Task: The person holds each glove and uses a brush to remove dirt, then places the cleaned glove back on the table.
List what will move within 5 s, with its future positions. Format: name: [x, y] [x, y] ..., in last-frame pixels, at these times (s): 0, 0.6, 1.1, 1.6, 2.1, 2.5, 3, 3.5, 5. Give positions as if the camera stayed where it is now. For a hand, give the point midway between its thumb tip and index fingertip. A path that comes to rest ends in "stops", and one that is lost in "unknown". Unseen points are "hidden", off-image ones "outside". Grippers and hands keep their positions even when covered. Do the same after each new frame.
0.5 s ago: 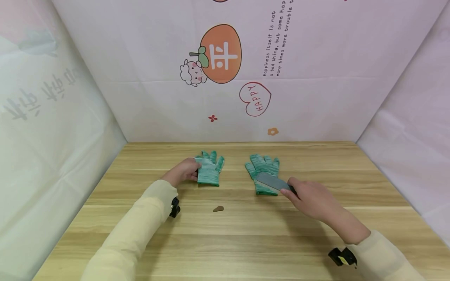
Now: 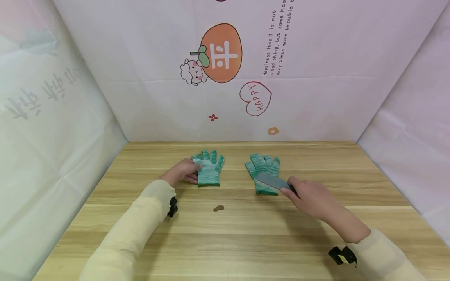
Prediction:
gray cleaning brush: [281, 183] [283, 184] [285, 184] [288, 183] [297, 181] [308, 181] [313, 181] [317, 182] [320, 183]
left hand: [204, 166] [202, 169] [203, 165] [219, 164] [231, 165] [243, 167] [251, 170] [259, 172] [260, 177]
right hand: [290, 192] [293, 192] [294, 193] [298, 192] [308, 190] [318, 191] [323, 191] [328, 192] [330, 192]

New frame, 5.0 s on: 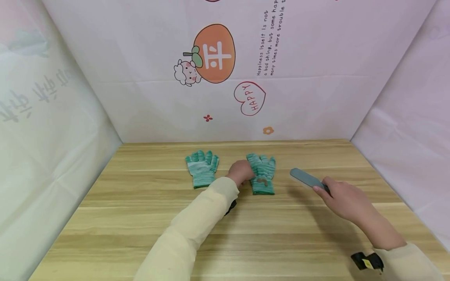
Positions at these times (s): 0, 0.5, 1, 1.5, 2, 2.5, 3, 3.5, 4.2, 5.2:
green knit glove: [262, 173] [259, 174] [257, 173] [253, 172] [247, 173] [242, 171] [236, 172] [231, 171] [229, 177] [228, 184]
gray cleaning brush: [314, 182] [314, 183] [314, 183] [310, 182] [307, 181] [302, 182] [294, 181] [283, 177] [260, 177] [245, 175]
small brown dirt clump: [262, 181] [258, 182] [255, 179] [249, 177] [242, 178] [239, 175] [234, 174] [230, 172] [231, 177] hidden
left hand: [256, 177] [252, 176] [252, 171] [249, 170] [241, 169] [240, 165] [235, 165] [226, 162] [227, 167] [227, 170]
right hand: [324, 191] [324, 192] [324, 192] [320, 191] [316, 190] [312, 190] [303, 189] [293, 186] [270, 186] [255, 183]

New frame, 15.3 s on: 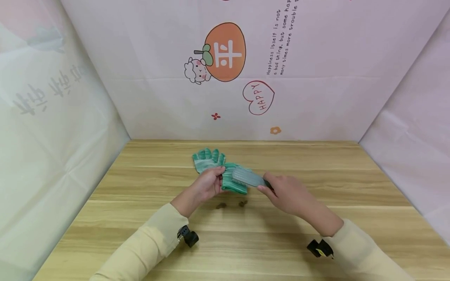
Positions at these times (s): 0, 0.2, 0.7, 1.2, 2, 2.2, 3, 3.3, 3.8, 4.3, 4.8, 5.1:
green knit glove: [233, 179] [232, 177] [232, 176] [236, 180] [234, 172] [235, 172] [240, 165] [243, 162] [245, 159] [248, 159] [245, 163] [245, 167]
gray cleaning brush: [257, 181] [260, 181] [260, 172] [251, 176] [265, 178] [268, 177] [284, 179] [290, 182] [294, 185] stops
left hand: [232, 169] [230, 168] [230, 168] [233, 167] [230, 164] [232, 163] [237, 159] [241, 157] [246, 153] [248, 150] [245, 156] [243, 162]
right hand: [268, 189] [270, 190] [270, 181] [262, 184] [274, 186] [278, 186] [295, 189] [300, 191] [305, 193] stops

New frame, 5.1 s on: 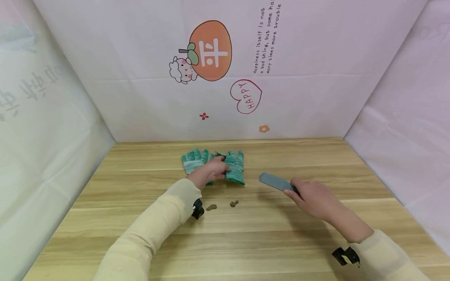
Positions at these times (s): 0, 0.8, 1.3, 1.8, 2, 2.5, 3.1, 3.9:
left hand: [232, 162] [228, 162] [227, 160] [231, 161] [230, 161] [225, 158] [215, 157] [207, 164]

